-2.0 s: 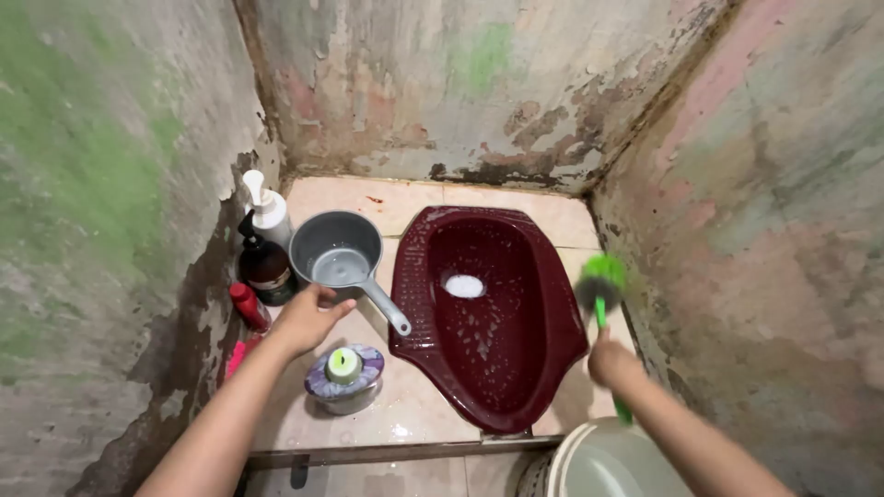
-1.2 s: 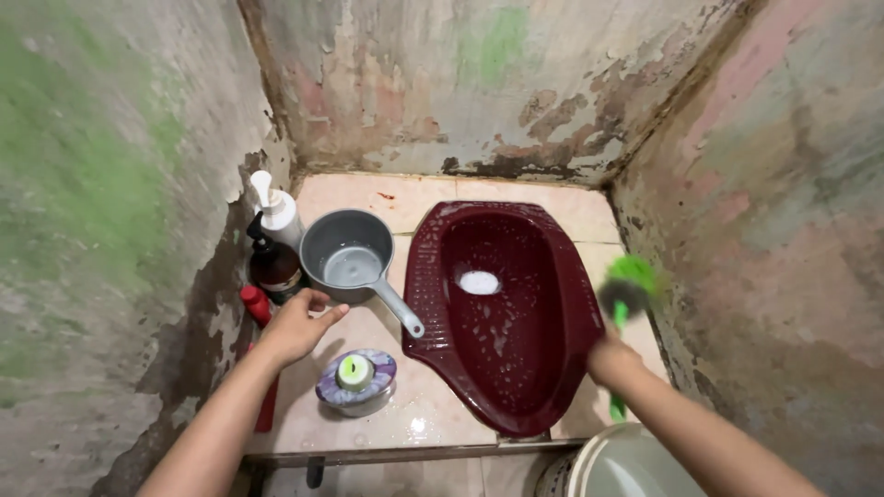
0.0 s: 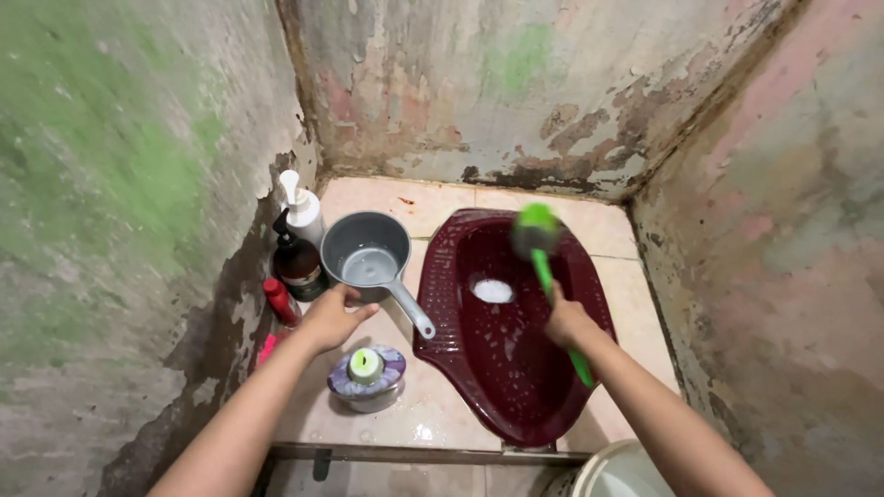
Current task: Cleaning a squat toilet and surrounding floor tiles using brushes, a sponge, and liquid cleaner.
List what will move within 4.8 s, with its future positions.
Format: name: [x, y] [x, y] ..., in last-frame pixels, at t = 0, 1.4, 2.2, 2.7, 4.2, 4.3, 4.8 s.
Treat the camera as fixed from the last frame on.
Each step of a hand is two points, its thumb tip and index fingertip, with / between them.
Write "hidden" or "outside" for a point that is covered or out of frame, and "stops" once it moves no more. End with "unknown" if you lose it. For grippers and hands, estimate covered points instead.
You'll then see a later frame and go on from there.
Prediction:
green toilet brush: [544, 273] [499, 303] [594, 394] [580, 474] [470, 369] [499, 331] [519, 409]
left hand: [376, 309]/[355, 294] [370, 306]/[347, 294] [372, 328]/[343, 315] [367, 339]/[330, 333] [397, 408]/[352, 335] [398, 410]/[351, 332] [390, 386]/[349, 330]
right hand: [565, 323]/[571, 279] [503, 326]/[499, 330] [617, 434]/[610, 422] outside/[600, 476] [502, 433]/[491, 383] [504, 386]/[505, 355] [542, 431]/[533, 416]

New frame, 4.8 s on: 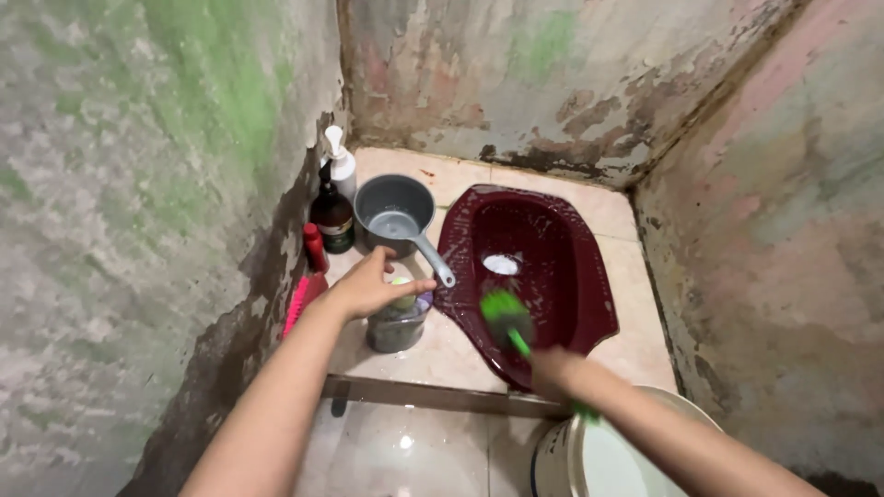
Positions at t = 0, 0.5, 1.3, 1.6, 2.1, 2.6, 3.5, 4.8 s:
green toilet brush: [524, 347] [556, 373] [606, 355] [625, 345] [611, 331] [615, 310] [607, 249] [428, 246]
gray plastic water dipper: [394, 211] [394, 211] [394, 211] [394, 211] [394, 211] [394, 211] [394, 211] [395, 143]
left hand: [429, 288]/[389, 253] [435, 285]/[391, 249] [422, 288]/[387, 256] [422, 290]/[386, 256] [416, 285]/[380, 252] [412, 283]/[376, 252] [404, 233]/[386, 259] [389, 148]/[388, 183]
right hand: [544, 363]/[536, 355] [610, 416]/[564, 387] [618, 395]/[621, 370] [645, 400]/[640, 366] [616, 366]/[619, 355] [622, 351]/[626, 327] [591, 274]/[597, 267] [475, 288]/[457, 251]

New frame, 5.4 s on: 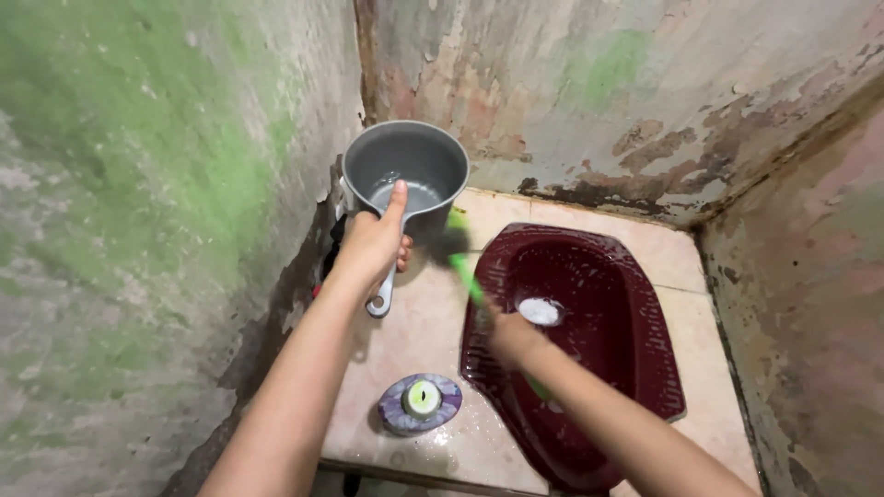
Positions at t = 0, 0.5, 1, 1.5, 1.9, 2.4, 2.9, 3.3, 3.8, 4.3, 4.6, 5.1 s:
green toilet brush: [472, 287] [555, 254] [558, 271] [734, 402] [735, 418] [752, 493] outside outside outside outside outside outside
gray plastic water dipper: [406, 177] [413, 170] [447, 230] [445, 276] [427, 278] [432, 289] [428, 301] stops
purple cleaner bottle with green cap: [420, 405] [420, 405] [420, 405] [420, 405] [420, 405] [420, 405] [425, 424] [354, 379] [381, 398] [388, 428] [380, 437] [405, 419]
left hand: [400, 182]/[406, 229] [403, 176]/[412, 232] [438, 226]/[434, 266] [443, 273]/[428, 319] [449, 300]/[435, 323] [446, 308]/[422, 304] [437, 487]/[435, 411] [383, 451]/[296, 417] [400, 475]/[309, 434] outside/[354, 441] outside/[350, 451] outside/[332, 462]
right hand: [501, 330]/[493, 304] [581, 287]/[576, 268] [585, 318]/[585, 286] [742, 441]/[748, 414] [756, 488]/[753, 441] outside outside outside outside outside outside outside

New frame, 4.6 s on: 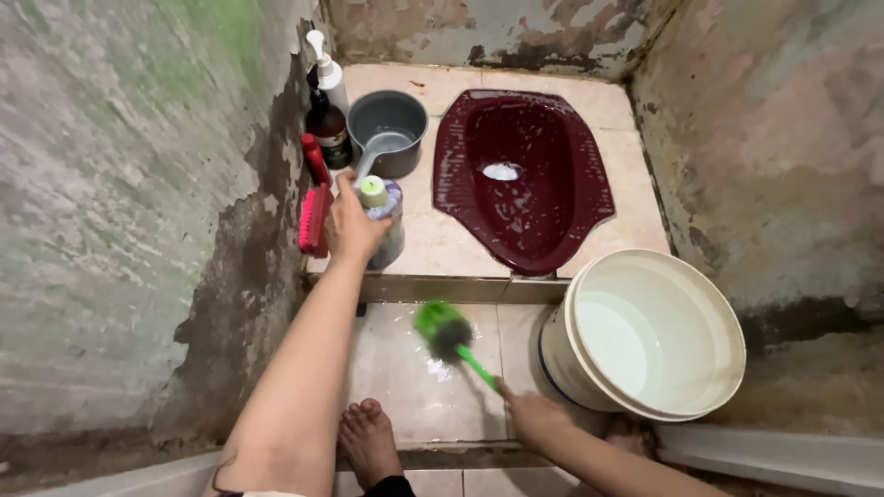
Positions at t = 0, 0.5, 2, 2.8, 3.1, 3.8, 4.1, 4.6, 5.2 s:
green toilet brush: [478, 367] [434, 391] [476, 371] [421, 398] [548, 386] [595, 482] outside [684, 425] [627, 396]
white plastic bucket: [648, 335] [648, 335] [648, 335] [648, 335] [648, 335] [686, 357] [655, 345] [576, 346] [552, 373]
left hand: [393, 218]/[354, 173] [414, 233]/[343, 180] [438, 254]/[403, 207] [434, 274]/[404, 208] [501, 295]/[478, 236] [631, 377]/[632, 371] [606, 381]/[601, 381] [542, 416]/[542, 411] [516, 460]/[511, 434]
right hand: [515, 422]/[494, 376] [481, 424]/[462, 388] [511, 414]/[489, 381] [469, 449]/[448, 408] [564, 452]/[549, 405] outside outside [673, 472]/[681, 457] [643, 447]/[637, 411]

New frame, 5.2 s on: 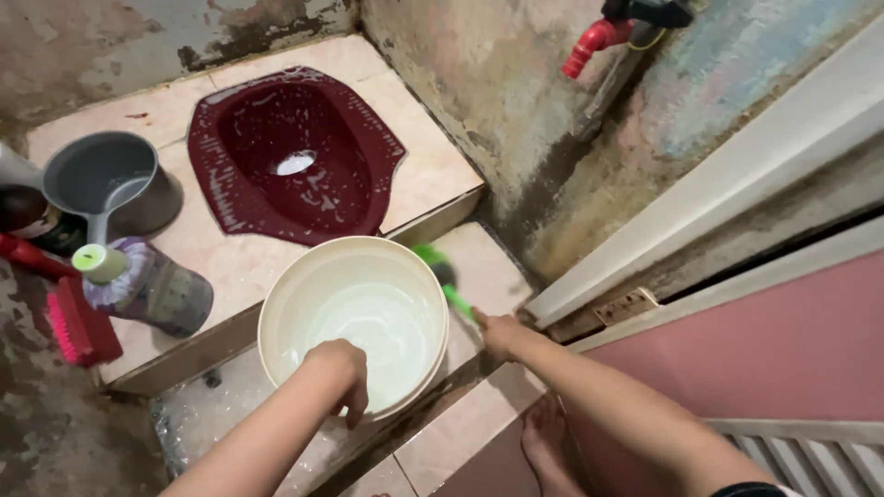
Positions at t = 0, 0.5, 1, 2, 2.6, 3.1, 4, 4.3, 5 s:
green toilet brush: [457, 301] [454, 304] [524, 330] [421, 432] [286, 367] [249, 413] [290, 482] [353, 388] [291, 295]
white plastic bucket: [354, 329] [355, 340] [356, 341] [463, 274] [495, 260] [487, 252] stops
left hand: [348, 423]/[341, 404] [345, 301]/[312, 294] [282, 328]/[288, 380] [399, 307]/[406, 314] [479, 306]/[488, 348] [208, 215]/[239, 240] [114, 347]/[85, 357] [128, 336]/[93, 343] [125, 376]/[95, 381]
right hand: [486, 331]/[472, 307] [490, 341]/[472, 308] [541, 384]/[529, 351] [450, 488]/[432, 445] [337, 413]/[318, 371] [329, 416]/[288, 399] [376, 443]/[330, 456] [420, 411]/[375, 409] [331, 266]/[338, 250]

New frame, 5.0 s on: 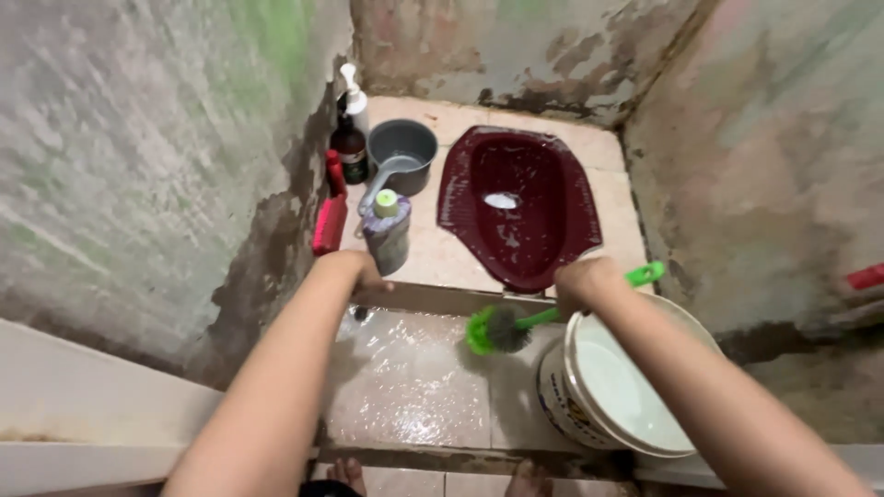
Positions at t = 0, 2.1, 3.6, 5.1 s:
green toilet brush: [548, 315] [709, 179] [583, 136] [583, 136]
gray plastic water dipper: [402, 152] [402, 152] [410, 126] [400, 73]
purple cleaner bottle with green cap: [385, 231] [385, 231] [385, 231] [352, 163]
left hand: [393, 285]/[368, 274] [432, 305]/[413, 289] [346, 270]/[326, 253] [356, 151]/[326, 132]
right hand: [566, 310]/[574, 302] [718, 167]/[743, 148] [419, 145]/[430, 155] [390, 192]/[382, 171]

